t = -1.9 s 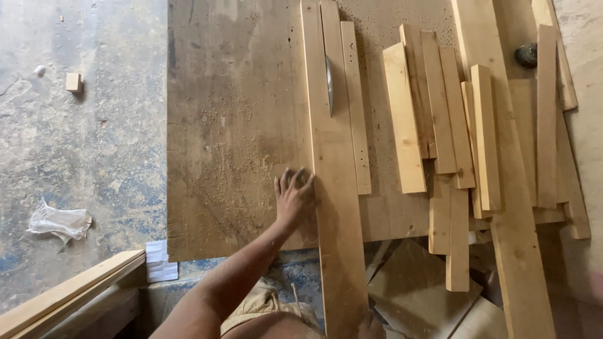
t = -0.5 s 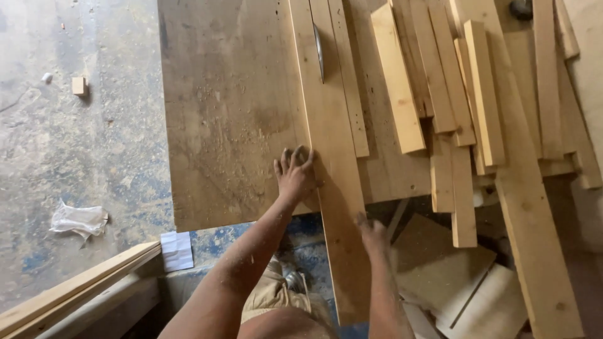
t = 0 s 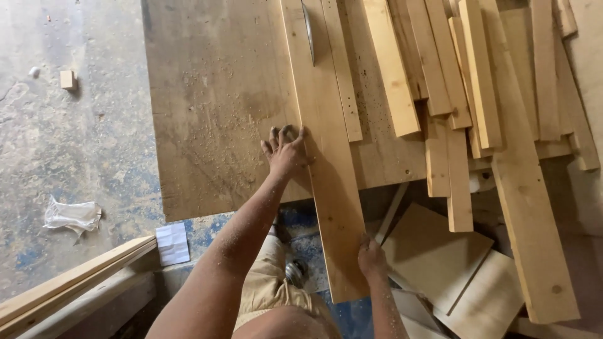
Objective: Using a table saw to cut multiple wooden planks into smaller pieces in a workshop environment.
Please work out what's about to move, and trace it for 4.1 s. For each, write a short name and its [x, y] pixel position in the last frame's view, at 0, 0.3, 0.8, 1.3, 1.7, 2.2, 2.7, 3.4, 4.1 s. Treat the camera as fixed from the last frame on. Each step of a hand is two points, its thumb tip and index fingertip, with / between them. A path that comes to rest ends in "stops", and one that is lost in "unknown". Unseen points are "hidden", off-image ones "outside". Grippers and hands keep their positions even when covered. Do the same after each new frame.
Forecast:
wide pine plank: [326, 141] [328, 133] [324, 111] [324, 118] [321, 106] [321, 95] [319, 83] [312, 50] [310, 43]
left hand: [310, 165]/[305, 128] [308, 159]/[305, 125] [315, 172]/[307, 134] [320, 160]/[310, 130] [310, 149]/[304, 115] [318, 172]/[309, 139] [321, 193]/[319, 163] [318, 155]/[313, 128] [312, 140]/[309, 119]
right hand: [366, 242]/[369, 236] [365, 221]/[367, 224] [356, 191]/[362, 199] [358, 251]/[357, 215] [358, 230]/[352, 202] [354, 209]/[349, 178] [348, 189]/[345, 155] [341, 151]/[338, 117] [345, 135]/[342, 112]

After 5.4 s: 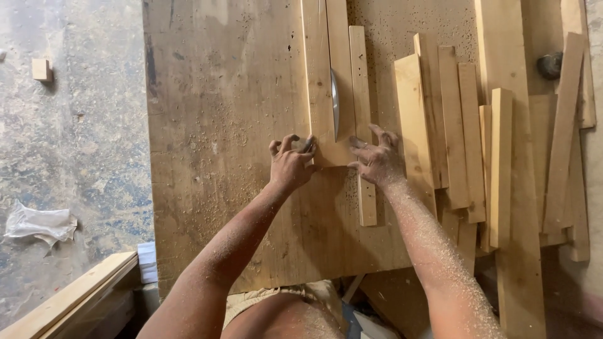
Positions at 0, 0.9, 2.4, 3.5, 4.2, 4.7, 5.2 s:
wide pine plank: [326, 80] [322, 67] [318, 46] [310, 15] outside outside [260, 46]
narrow long pine strip: hidden hidden [340, 29] outside outside [430, 45] [413, 120]
left hand: [315, 169]/[315, 150] [314, 148]/[314, 127] [317, 144]/[316, 123] [312, 134]/[312, 116] [298, 111]/[285, 116] [271, 117]/[252, 101] [242, 203]/[210, 167]
right hand: [352, 166]/[353, 149] [355, 143]/[355, 134] [355, 104]/[348, 90] [347, 50]/[343, 35] outside [487, 195]/[509, 171] [360, 326]/[382, 295]

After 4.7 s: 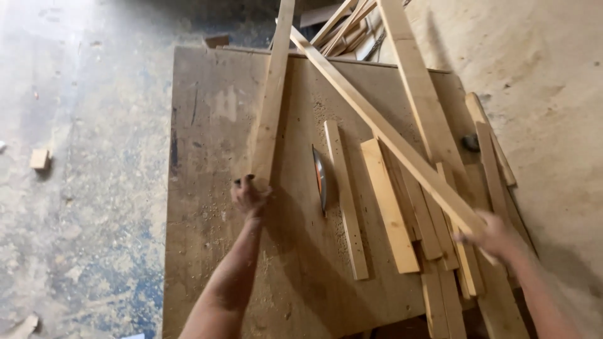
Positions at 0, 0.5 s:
wide pine plank: [274, 89] [265, 135]
narrow long pine strip: [386, 132] [384, 182]
left hand: [267, 189]/[252, 176] [245, 266]/[217, 233]
right hand: [450, 237]/[462, 218] outside

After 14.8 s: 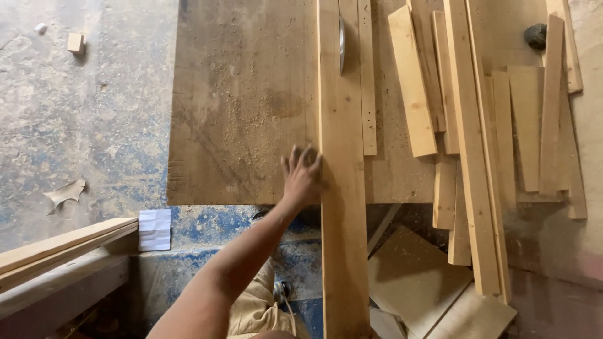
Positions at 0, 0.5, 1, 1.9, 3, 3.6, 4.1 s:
wide pine plank with a knot near its end: [343, 169] [340, 172] [340, 169] [340, 169] [340, 141] [340, 125] [340, 121]
left hand: [329, 188]/[323, 155] [328, 192]/[320, 152] [329, 218]/[319, 186] [322, 180]/[318, 150] [330, 194]/[319, 162] [329, 239]/[321, 220] [329, 234]/[322, 209]

